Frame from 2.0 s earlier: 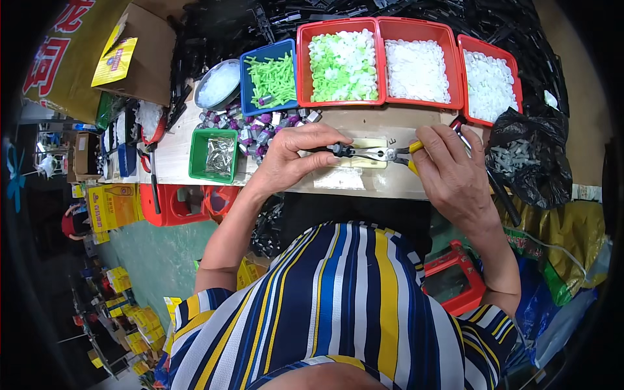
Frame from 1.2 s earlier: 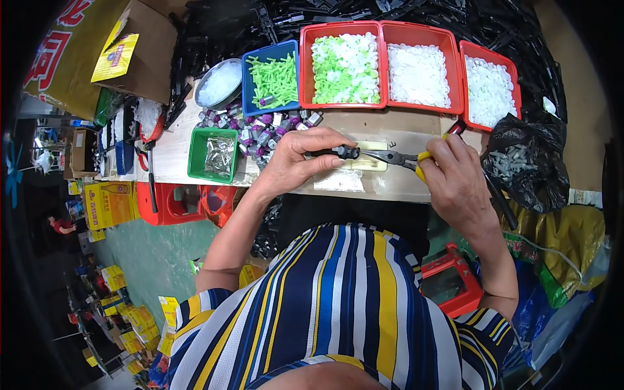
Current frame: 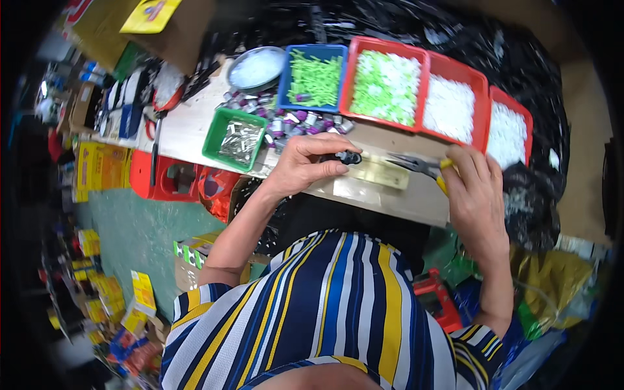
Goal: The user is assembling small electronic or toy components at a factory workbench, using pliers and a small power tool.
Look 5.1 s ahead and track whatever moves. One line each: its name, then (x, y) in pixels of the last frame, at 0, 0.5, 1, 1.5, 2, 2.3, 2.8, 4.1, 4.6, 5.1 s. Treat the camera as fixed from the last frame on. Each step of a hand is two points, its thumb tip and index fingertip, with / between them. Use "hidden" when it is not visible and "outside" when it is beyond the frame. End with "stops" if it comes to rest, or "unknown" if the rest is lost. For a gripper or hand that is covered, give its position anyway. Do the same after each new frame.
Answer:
yellow-handled needle-nose pliers: (428, 169) (446, 164) (441, 167) stops
black plastic housing with motor: (341, 158) (250, 152) (169, 131) (189, 122) (191, 122) (192, 123) hidden (193, 123) stops
small white plastic tip: hidden hidden hidden hidden hidden hidden hidden hidden (177, 85) (201, 64)
left hand: (346, 171)/(356, 150) (258, 164)/(257, 142) (168, 133)/(170, 121) (191, 124)/(195, 116) (193, 126)/(193, 115) (195, 127)/(194, 116) unknown
right hand: (450, 184)/(448, 168) (451, 192)/(453, 171) (251, 92)/(241, 84) (176, 93)/(177, 91) (178, 85)/(178, 82) (186, 92)/(178, 86) (181, 88)/(180, 84) (183, 90)/(179, 87) (171, 86)/(176, 86) (199, 73)/(204, 72)

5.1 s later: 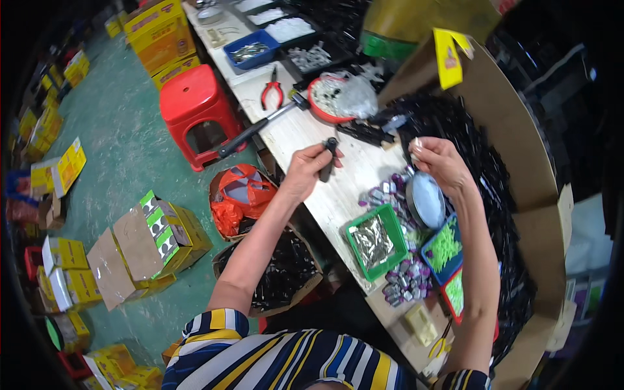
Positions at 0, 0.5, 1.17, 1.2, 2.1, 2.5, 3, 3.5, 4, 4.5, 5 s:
black plastic housing with motor: (329, 157) (348, 211) (417, 317) (418, 317) (427, 324) (428, 326) (426, 328) (425, 332) stops
small white plastic tip: (417, 145) (459, 341) (436, 324) (436, 323) (437, 332) (440, 336) (439, 339) (438, 342) (433, 339) stops
bunch of small black and white parts: (418, 152) (459, 346) hidden hidden (438, 324) stops
left hand: (328, 153)/(336, 147) (338, 208)/(353, 185) (417, 320)/(423, 308) (418, 320)/(424, 308) (429, 330)/(428, 320) (424, 333)/(432, 325) (421, 337)/(432, 327) (420, 338)/(430, 328) (419, 337)/(428, 328) (418, 342)/(426, 332) (420, 340)/(426, 333)
right hand: (410, 149)/(408, 150) (453, 342)/(453, 341) (433, 327)/(436, 325) (434, 328)/(438, 324) (438, 338)/(441, 333) (440, 340)/(443, 336) (427, 340)/(429, 338) (435, 345)/(444, 342) (433, 343)/(441, 340) (429, 346)/(436, 344) (426, 353)/(436, 345)

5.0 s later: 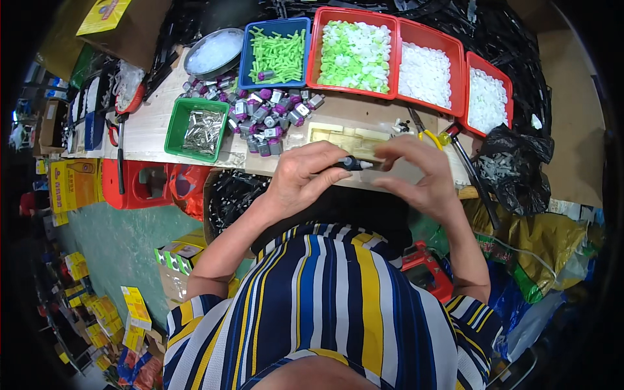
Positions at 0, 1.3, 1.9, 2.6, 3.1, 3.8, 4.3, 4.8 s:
yellow-handled needle-nose pliers: (422, 130) (467, 150) (406, 150) (378, 160) (379, 164) (380, 158) (386, 151) (386, 155)
black plastic housing with motor: (346, 164) (348, 168) (330, 148) (326, 152) (325, 157) (321, 166) (318, 153) (321, 152)
small white plastic tip: (367, 165) (370, 163) (351, 141) (345, 148) (346, 154) (336, 158) (341, 151) (342, 148)
left hand: (344, 173)/(345, 157) (351, 180)/(351, 162) (335, 161)/(335, 143) (330, 164)/(326, 144) (331, 170)/(327, 151) (321, 165)/(336, 171) (319, 170)/(328, 142) (324, 163)/(325, 142)
right hand: (377, 183)/(377, 163) (464, 159)/(460, 146) (407, 170)/(399, 160) (389, 179)/(383, 175) (389, 180)/(386, 180) (396, 169)/(398, 167) (396, 162)/(403, 159) (400, 166)/(406, 168)

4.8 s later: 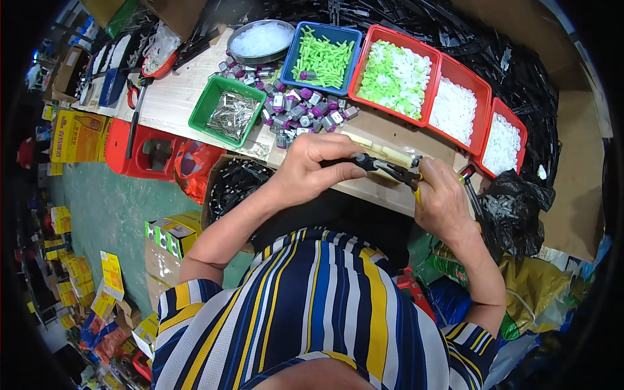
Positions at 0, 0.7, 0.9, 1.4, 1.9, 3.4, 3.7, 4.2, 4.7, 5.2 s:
yellow-handled needle-nose pliers: (408, 178) (399, 178) (399, 178) (400, 178) (404, 171) (421, 166) (425, 174) (424, 163) (431, 163) (431, 158)
black plastic housing with motor: (356, 162) (354, 158) (359, 157) (363, 156) (365, 149) (391, 148) (398, 156) (390, 146) (394, 152) (394, 150)
small white plastic tip: (376, 163) (373, 157) (377, 156) (381, 155) (383, 149) hidden hidden hidden hidden hidden
left hand: (356, 173)/(361, 153) (354, 167)/(359, 146) (356, 165)/(361, 147) (364, 171)/(366, 149) (370, 162)/(372, 144) (401, 161)/(400, 139) (407, 169)/(403, 149) (401, 158)/(399, 145) (404, 170)/(404, 156) (403, 170)/(403, 155)
right hand: (420, 191)/(425, 193) (410, 197)/(414, 198) (409, 198)/(413, 199) (407, 200)/(410, 199) (412, 194)/(415, 192) (430, 198)/(431, 170) (432, 205)/(434, 178) (439, 182)/(434, 161) (449, 167)/(445, 155) (448, 161)/(445, 150)

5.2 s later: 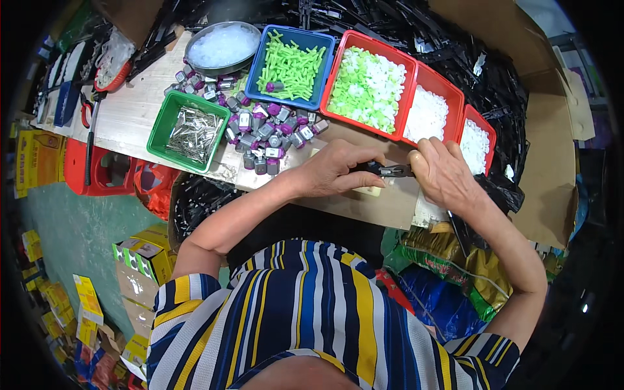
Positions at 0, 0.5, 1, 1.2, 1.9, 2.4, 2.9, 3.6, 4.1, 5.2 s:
yellow-handled needle-nose pliers: (405, 171) (395, 171) (393, 177) (395, 170) (385, 177) (409, 179) (416, 178) (408, 182) (414, 186) (414, 186)
black plastic housing with motor: (370, 168) (363, 165) (358, 176) (357, 167) (358, 170) (237, 213) hidden hidden hidden hidden
black plastic housing shell: hidden hidden hidden hidden hidden hidden hidden hidden (347, 159) (340, 171)
left hand: (379, 188)/(379, 172) (380, 181)/(378, 158) (371, 196)/(372, 175) (374, 188)/(375, 162) (372, 194)/(389, 141) (256, 224)/(248, 205) (297, 94)/(288, 86) outside (351, 176)/(358, 140) (324, 191)/(331, 172)
right hand: (422, 173)/(419, 162) (406, 187)/(401, 165) (411, 189)/(409, 175) (410, 190)/(403, 166) (395, 202)/(388, 167) (415, 206)/(417, 179) (414, 190)/(427, 174) (410, 192)/(424, 176) (372, 175)/(371, 163) (358, 177)/(358, 169)

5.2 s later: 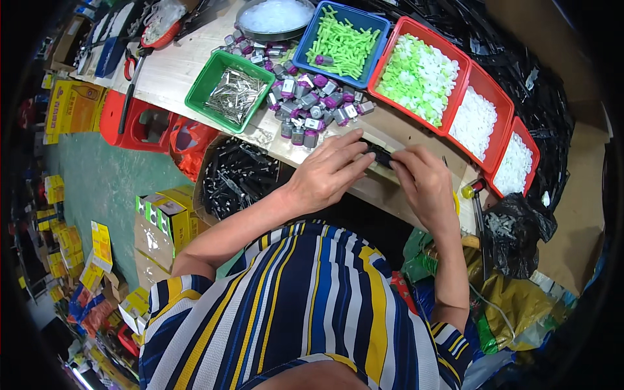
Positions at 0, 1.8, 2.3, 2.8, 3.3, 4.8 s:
small silver motor with purple cap: hidden (357, 150) (354, 160) (370, 148) stops
left hand: (359, 174)/(369, 155) (341, 160)/(346, 136) (346, 167)/(355, 156) (355, 160)/(365, 149) (338, 162)/(337, 145) (274, 105)/(275, 93)
right hand: (396, 166)/(397, 157) (353, 163)/(364, 141) (349, 174)/(350, 145) (369, 161)/(377, 144) (372, 154)/(375, 141) (402, 80)/(395, 74)

